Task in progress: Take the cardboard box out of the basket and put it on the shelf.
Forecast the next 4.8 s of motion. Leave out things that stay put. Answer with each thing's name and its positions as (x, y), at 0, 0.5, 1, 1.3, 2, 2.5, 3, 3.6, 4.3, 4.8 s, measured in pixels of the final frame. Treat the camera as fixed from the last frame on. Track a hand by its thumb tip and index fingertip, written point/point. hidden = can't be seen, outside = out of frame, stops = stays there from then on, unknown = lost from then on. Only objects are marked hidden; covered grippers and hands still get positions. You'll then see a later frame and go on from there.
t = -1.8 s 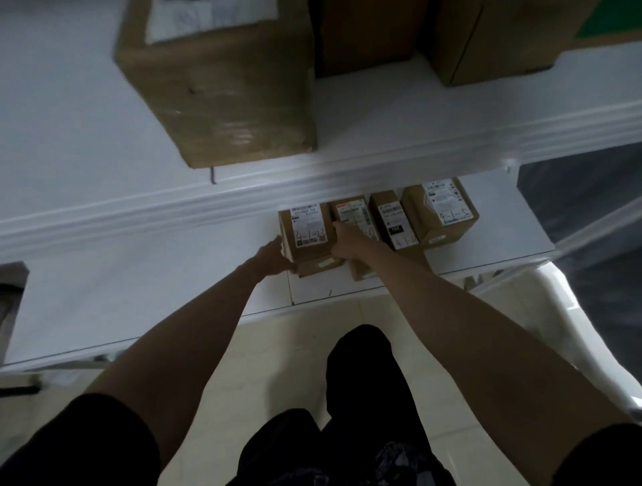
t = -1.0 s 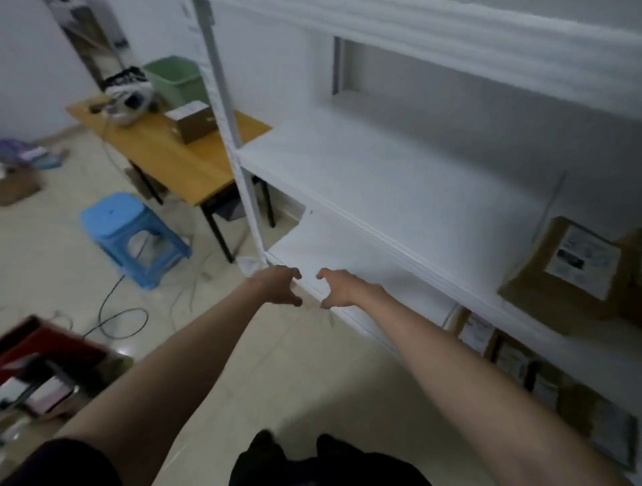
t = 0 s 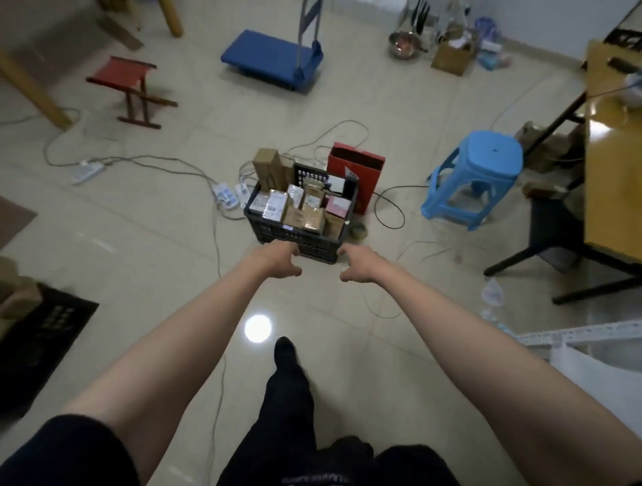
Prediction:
cardboard box labeled 4-3-7: (275, 205) (275, 205) (275, 205) (275, 205) (276, 202) (275, 193) (286, 162) (364, 167) outside hidden
left hand: (301, 271)/(296, 252) (243, 196)/(241, 185) (253, 163)/(248, 161) (258, 166)/(252, 166) (265, 206)/(264, 205) (264, 197)/(263, 194) (267, 167)/(272, 157) (333, 163)/(382, 151) outside unknown
right hand: (339, 278)/(339, 253) (290, 201)/(293, 187) (280, 172)/(282, 165) (284, 172)/(284, 173) (277, 209)/(280, 207) (276, 203)/(283, 198) (273, 171)/(290, 171) (331, 173)/(378, 184) outside unknown

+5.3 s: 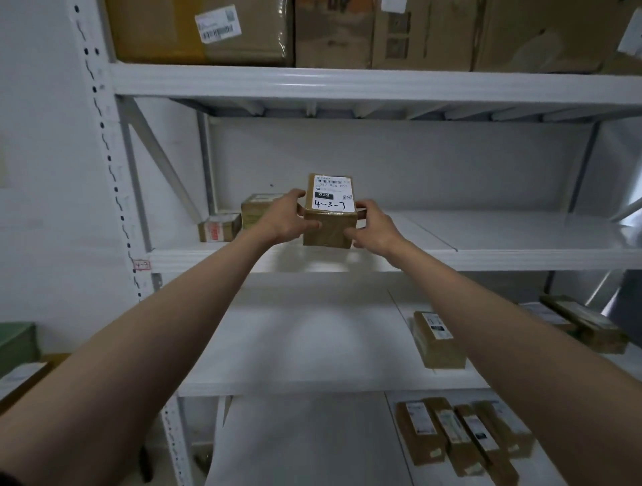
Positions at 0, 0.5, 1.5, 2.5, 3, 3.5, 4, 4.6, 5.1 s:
cardboard box labeled 4-3-7: (330, 209) (320, 213) (317, 219) stops
left hand: (319, 225)/(305, 192) (312, 219)/(301, 201) (295, 242)/(290, 237) outside unknown
right hand: (346, 230)/(354, 205) (335, 222)/(336, 208) (336, 246)/(340, 246) outside unknown

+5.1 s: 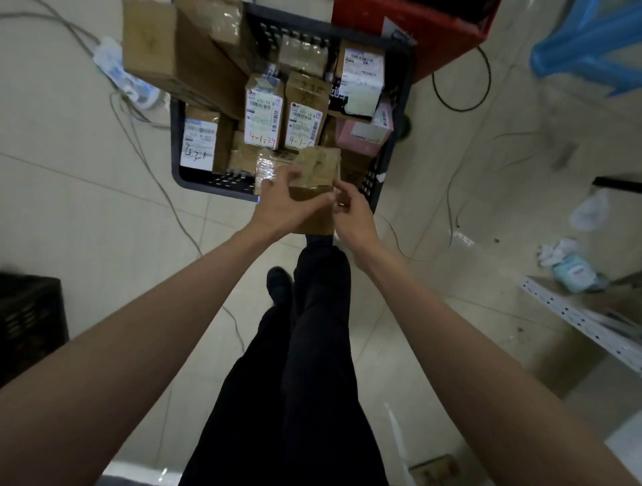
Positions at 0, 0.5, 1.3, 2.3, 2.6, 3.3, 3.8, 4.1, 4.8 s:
cardboard box labeled 4-3-21: (314, 188) (333, 184) outside hidden hidden hidden hidden hidden hidden
left hand: (335, 199)/(305, 172) (279, 197)/(282, 162) unknown
right hand: (333, 211)/(334, 181) (349, 244)/(365, 207) unknown

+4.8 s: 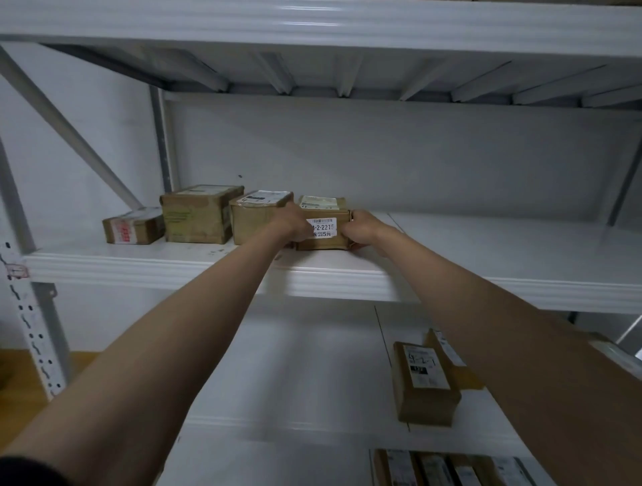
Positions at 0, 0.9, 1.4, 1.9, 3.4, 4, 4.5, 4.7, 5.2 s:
left hand: (310, 228)/(298, 209) (289, 293)/(287, 274) (216, 458)/(213, 407) unknown
right hand: (339, 229)/(337, 231) (352, 293)/(354, 286) (301, 442)/(291, 397) outside unknown

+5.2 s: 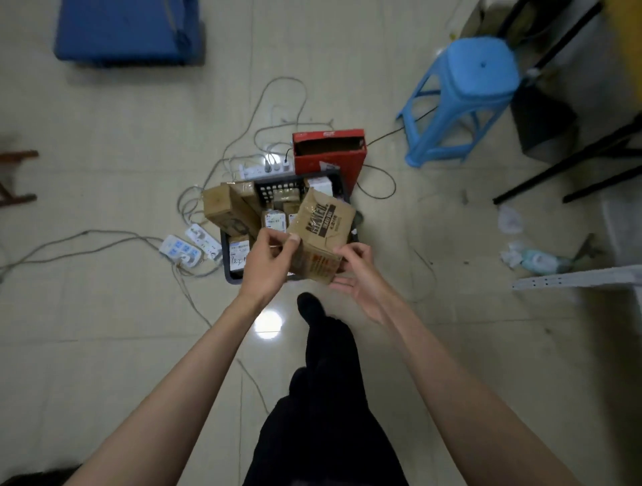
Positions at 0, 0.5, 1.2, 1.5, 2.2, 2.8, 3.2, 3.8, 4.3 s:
printed cardboard box labeled 4-3-11: (321, 235) (569, 278) hidden hidden hidden hidden hidden hidden hidden
left hand: (296, 233)/(290, 242) (574, 309)/(569, 253) unknown
right hand: (330, 249)/(342, 247) (574, 328)/(590, 297) unknown

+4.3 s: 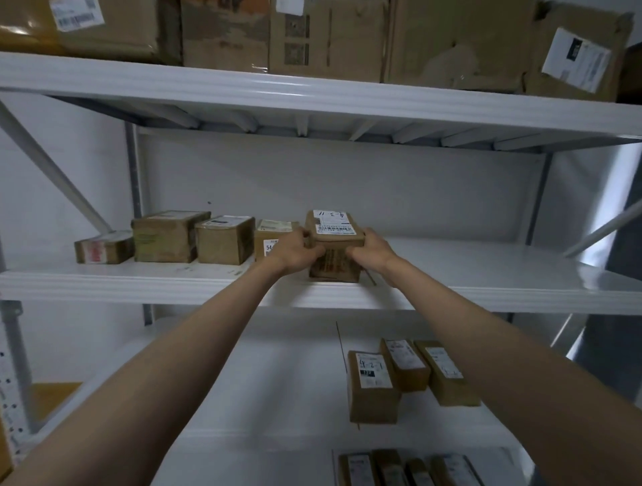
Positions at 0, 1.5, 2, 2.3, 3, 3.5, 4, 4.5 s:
left hand: (325, 250)/(315, 238) outside unknown
right hand: (347, 250)/(349, 235) outside unknown

